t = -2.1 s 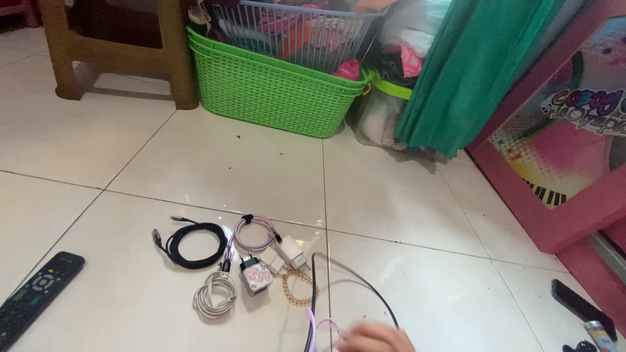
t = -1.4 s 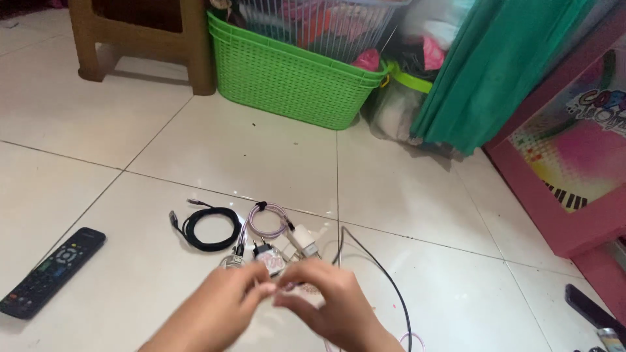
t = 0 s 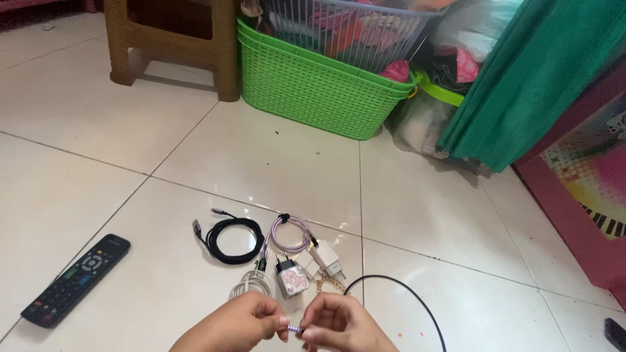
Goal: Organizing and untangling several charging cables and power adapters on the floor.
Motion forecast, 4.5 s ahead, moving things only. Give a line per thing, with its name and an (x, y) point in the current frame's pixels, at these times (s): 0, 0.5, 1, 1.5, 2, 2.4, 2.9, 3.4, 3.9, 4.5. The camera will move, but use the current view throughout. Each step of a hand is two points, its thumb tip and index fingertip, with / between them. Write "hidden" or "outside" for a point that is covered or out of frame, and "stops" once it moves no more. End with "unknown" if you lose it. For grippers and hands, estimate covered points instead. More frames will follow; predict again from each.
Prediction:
black charging cable: (396, 282) (398, 274) (418, 294) (415, 296) (420, 301) (416, 292) (412, 301) (410, 298) (403, 294) (384, 283)
purple spiral cable protector: (293, 329) (310, 323) outside (294, 323) outside (370, 345) (366, 349) (363, 341) (275, 311) (301, 308)
left hand: (290, 324)/(282, 338) (295, 313)/(283, 322) (300, 314)/(285, 315) (288, 322)/(279, 332) (286, 320)/(279, 326) (288, 314)/(280, 318) (284, 316)/(277, 314) (287, 315)/(275, 316) (280, 317)/(280, 308) (276, 307)/(274, 321)
right hand: (306, 329)/(304, 326) (301, 320)/(307, 309) (299, 314)/(306, 311) (299, 338)/(304, 331) (289, 339)/(293, 320) (294, 323)/(297, 318) (290, 332)/(292, 321) (295, 315)/(297, 313) (292, 320)/(297, 313) (297, 334)/(327, 303)

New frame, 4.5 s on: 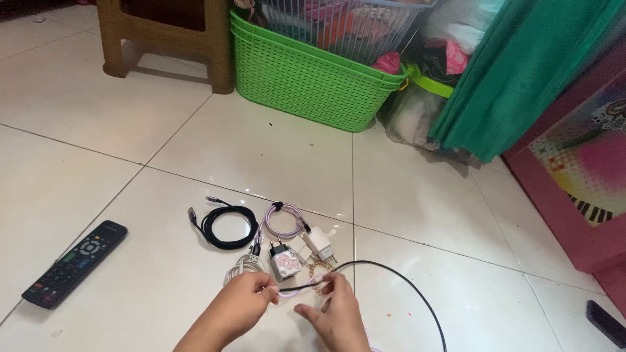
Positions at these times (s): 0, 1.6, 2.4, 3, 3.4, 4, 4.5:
black charging cable: (377, 264) (361, 299) (379, 299) (374, 297) (376, 297) (388, 298) (392, 298)
purple spiral cable protector: (298, 289) (316, 307) (291, 301) (279, 299) (281, 306) (280, 304) (283, 315)
left hand: (275, 288)/(273, 301) (266, 289)/(267, 306) (275, 300)/(275, 308) (273, 299)/(272, 307) (272, 300)/(273, 299) (275, 295)/(273, 300) (276, 310)/(275, 311)
right hand: (296, 314)/(324, 285) (477, 313)/(469, 296) (289, 306)/(287, 303) (293, 309)/(285, 299) (277, 319)/(283, 305) (285, 303)/(288, 300) (289, 314)/(292, 309)

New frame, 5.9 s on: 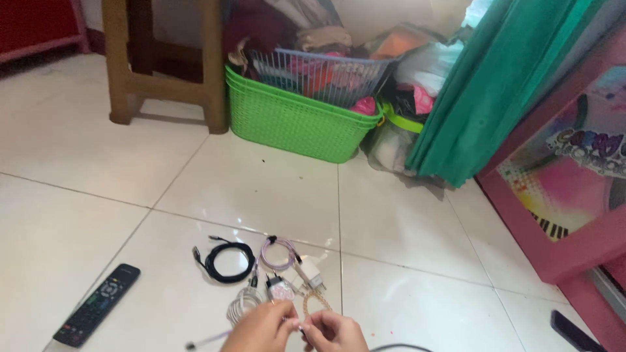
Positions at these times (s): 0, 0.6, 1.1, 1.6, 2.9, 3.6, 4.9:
black charging cable: (386, 346) (383, 333) (385, 324) (367, 319) (366, 331) (282, 341) (304, 292)
purple spiral cable protector: (298, 328) (299, 330) (306, 325) (305, 318) (292, 317) (290, 342) (329, 309)
left hand: (296, 325)/(290, 321) (294, 323)/(290, 319) (294, 318)/(290, 318) (289, 314)/(287, 311) (287, 311)/(286, 316) (286, 341)/(285, 343) (236, 273)/(230, 282)
right hand: (305, 326)/(306, 327) (303, 330)/(302, 333) (316, 321)/(314, 315) (302, 322)/(303, 313) (297, 324)/(299, 317) (315, 338)/(315, 329) unknown

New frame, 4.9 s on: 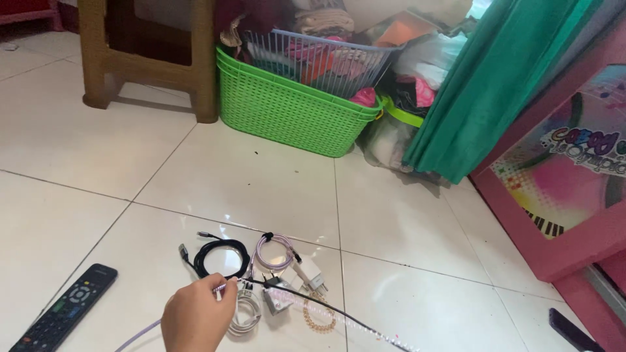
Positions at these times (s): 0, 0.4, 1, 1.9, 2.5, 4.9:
black charging cable: (313, 299) (309, 322) (300, 338) (297, 327) outside (322, 349)
purple spiral cable protector: (342, 319) (324, 325) (274, 333) (267, 311) (282, 305) (419, 304)
left hand: (231, 279)/(224, 290) (227, 286)/(220, 293) (253, 318)/(244, 325) (279, 314)/(275, 312) (278, 297)/(270, 302) (260, 287)/(257, 295)

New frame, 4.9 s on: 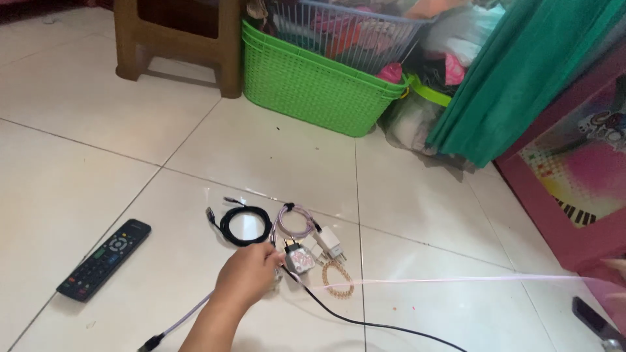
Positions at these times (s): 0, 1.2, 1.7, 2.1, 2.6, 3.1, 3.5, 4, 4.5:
black charging cable: (337, 316) (324, 288) (320, 300) (317, 316) (295, 284) (289, 277) (313, 316) (299, 286) (299, 286)
purple spiral cable protector: (440, 280) (401, 274) (412, 266) (425, 279) (408, 250) (394, 253) (402, 251) stops
left hand: (277, 252)/(274, 260) (247, 243)/(242, 252) (243, 244)/(240, 254) (256, 255)/(250, 265) (285, 263)/(278, 277) (279, 262)/(271, 275) (282, 274)/(274, 275) (283, 267)/(275, 272) (286, 263)/(279, 267)
right hand: (555, 270)/(539, 248) (497, 295)/(489, 293) unknown

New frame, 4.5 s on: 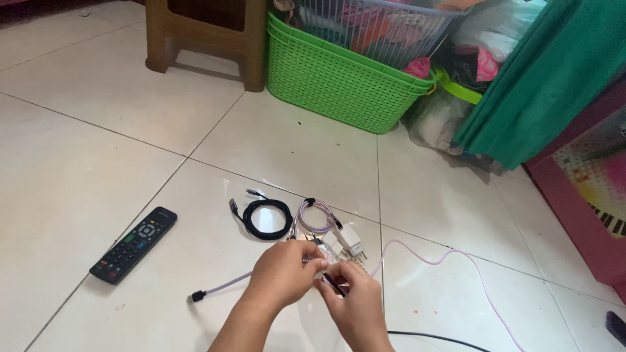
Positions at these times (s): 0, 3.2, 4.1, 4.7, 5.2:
black charging cable: (335, 286) (320, 303) (327, 289) (324, 285) (322, 286)
purple spiral cable protector: (445, 254) (334, 299) (309, 277) (322, 282) (332, 298)
left hand: (323, 261)/(314, 265) (299, 274)/(294, 276) (303, 269)/(299, 284) (307, 270)/(306, 275) (310, 274)/(309, 279)
right hand: (314, 289)/(327, 279) outside/(607, 306) (308, 283)/(313, 274) (316, 279)/(314, 284) (327, 279)/(319, 288)

